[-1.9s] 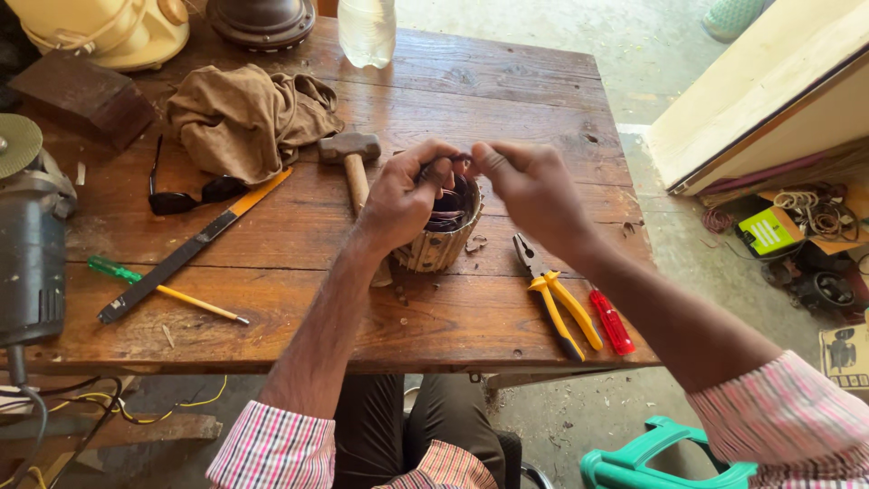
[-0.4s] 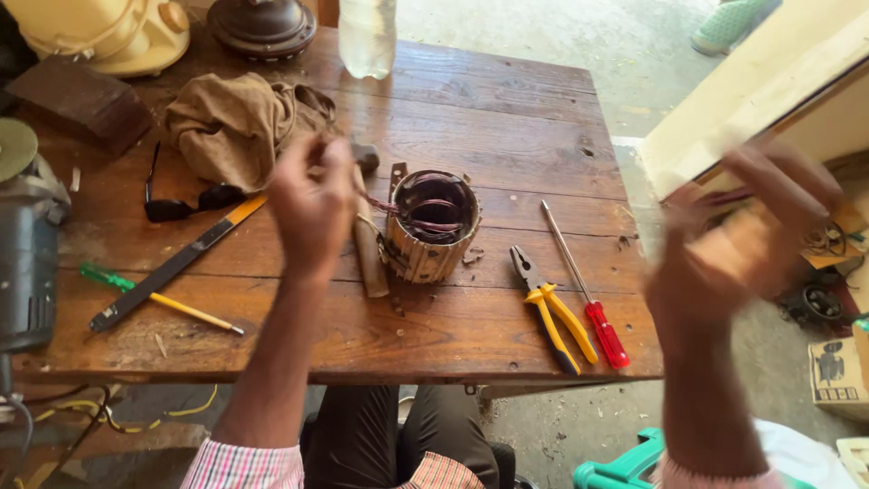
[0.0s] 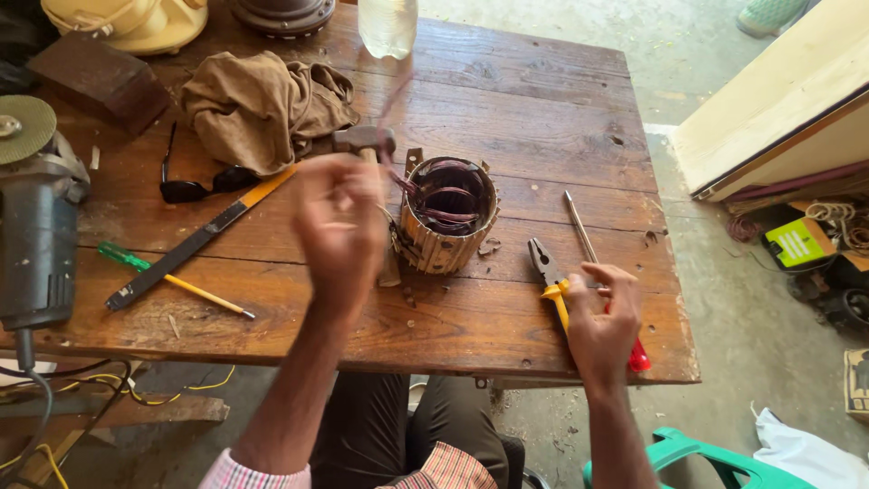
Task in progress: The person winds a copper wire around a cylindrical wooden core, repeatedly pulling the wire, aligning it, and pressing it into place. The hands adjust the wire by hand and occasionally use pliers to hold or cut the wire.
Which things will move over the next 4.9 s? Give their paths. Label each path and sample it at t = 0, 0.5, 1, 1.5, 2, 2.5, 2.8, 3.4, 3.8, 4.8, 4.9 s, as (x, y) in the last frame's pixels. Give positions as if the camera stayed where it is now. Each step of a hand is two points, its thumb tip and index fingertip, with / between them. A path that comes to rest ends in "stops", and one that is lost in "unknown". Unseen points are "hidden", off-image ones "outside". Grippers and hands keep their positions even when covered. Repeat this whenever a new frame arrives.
twisted copper wire bundle: (386, 125) (361, 116) stops
left hand: (369, 175)/(361, 175) (463, 185)/(454, 182) (466, 203)/(463, 195) (481, 248)/(455, 193) (481, 242)/(452, 204) (457, 206)/(434, 216) (454, 195)/(438, 211) (454, 164)/(441, 168) (456, 179)/(451, 179) (364, 177)/(366, 187) (368, 169)/(363, 178)
right hand: (580, 276)/(591, 263) (564, 280)/(577, 266) (568, 281)/(581, 266) (570, 280)/(580, 267) (573, 280)/(582, 268) (570, 279)/(579, 267) (571, 279)/(580, 269) (572, 280)/(582, 268) (515, 244)/(524, 215) (522, 132)/(511, 123) (498, 158)/(491, 143)

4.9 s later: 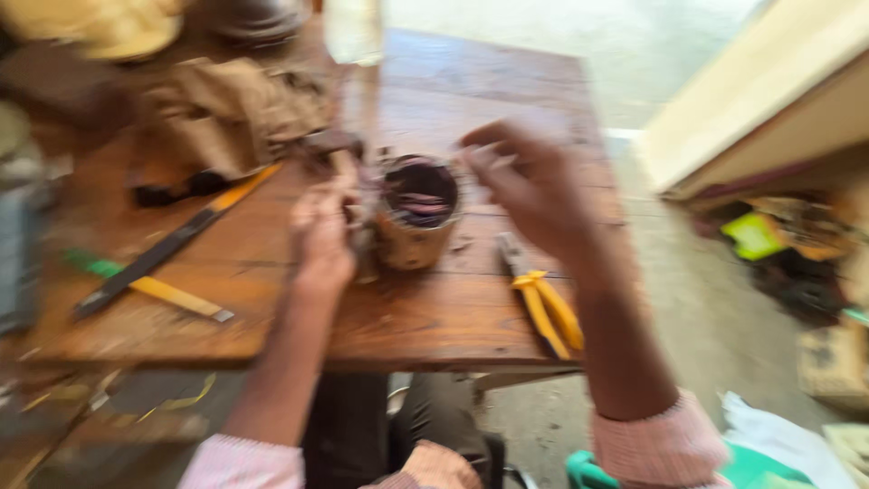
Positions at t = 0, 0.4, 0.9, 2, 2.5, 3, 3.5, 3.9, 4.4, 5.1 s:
twisted copper wire bundle: (331, 115) (331, 115) (331, 115) (331, 115) (331, 115) (331, 115) (347, 122) (408, 158) (459, 129) (445, 172)
left hand: (343, 171)/(338, 180) (390, 200)/(368, 168) (398, 203)/(369, 169) (411, 202)/(406, 189) (407, 209)/(397, 198) (412, 220)/(404, 205) (409, 199)/(387, 179) (419, 202)/(425, 198) (425, 184)/(431, 186) (434, 198)/(437, 181)
right hand: (465, 153)/(458, 141) (409, 200)/(403, 199) (422, 203)/(409, 198) (425, 201)/(437, 200) (363, 170)/(396, 195) (422, 188)/(432, 194) (355, 151)/(358, 144) (417, 131)/(422, 125) (417, 164)/(394, 154) (461, 165)/(429, 141)

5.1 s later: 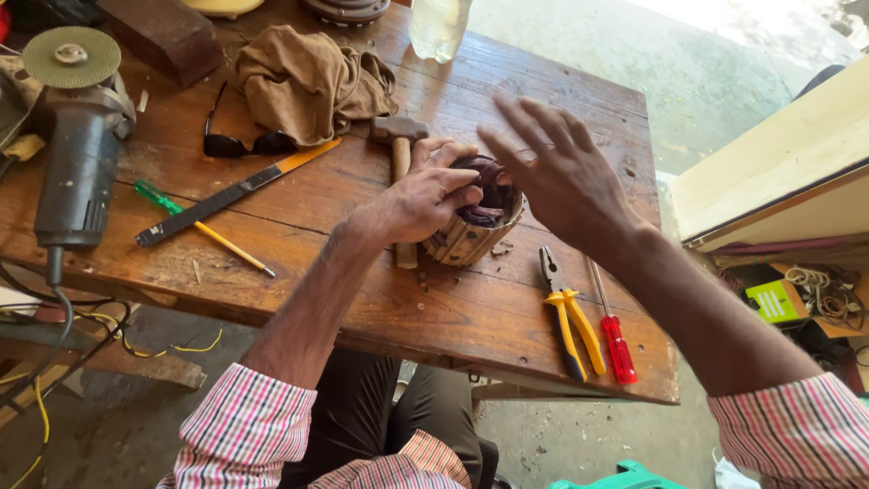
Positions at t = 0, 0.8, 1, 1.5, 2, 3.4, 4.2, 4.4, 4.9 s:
twisted copper wire bundle: (504, 177) (506, 170) (504, 164) (507, 172) (510, 190) (445, 191) (394, 109) stops
left hand: (483, 200)/(487, 184) (468, 167)/(488, 152) (475, 168)/(491, 157) (469, 176)/(486, 169) (466, 185)/(488, 172) (431, 154)/(429, 143) (490, 217)/(487, 206) (488, 211)/(482, 209) (482, 219)/(483, 214)
right hand: (516, 174)/(492, 144) (526, 174)/(528, 154) (525, 169)/(524, 156) (518, 172)/(522, 164) (517, 189)/(505, 196) (640, 177)/(624, 164) (546, 279)/(550, 272) stops

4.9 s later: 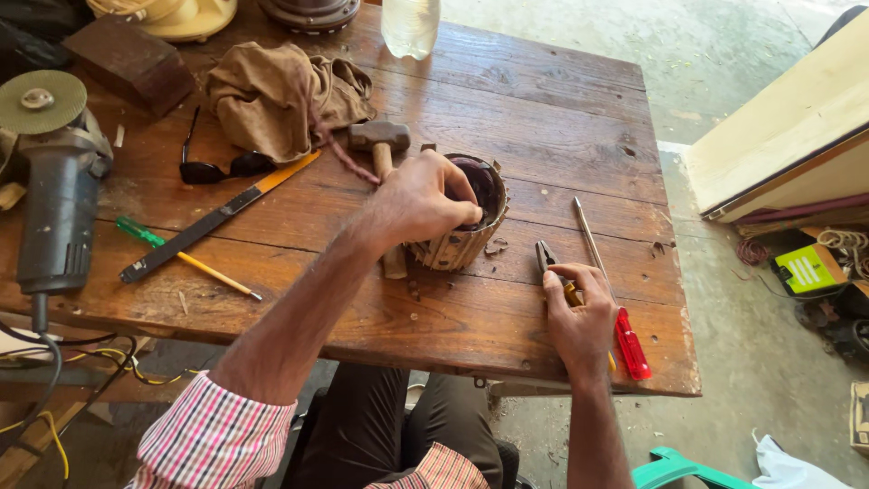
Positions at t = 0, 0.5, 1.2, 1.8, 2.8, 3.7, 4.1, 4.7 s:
twisted copper wire bundle: (326, 133) (326, 133) (326, 133) (326, 133) (326, 133) (342, 129) (376, 128) (492, 144)
left hand: (472, 218)/(475, 212) (473, 189)/(473, 187) (452, 158)/(457, 174) (468, 179)/(463, 174) (346, 178)/(337, 193) (356, 160)/(374, 169) (379, 138)/(402, 146) (455, 127)/(456, 164)
right hand: (552, 273)/(556, 266) (554, 271)/(562, 260) (554, 270)/(561, 261) (554, 270)/(560, 261) (553, 272)/(559, 263) (551, 271)/(555, 264) (562, 261)/(567, 235) (483, 171)/(482, 155)

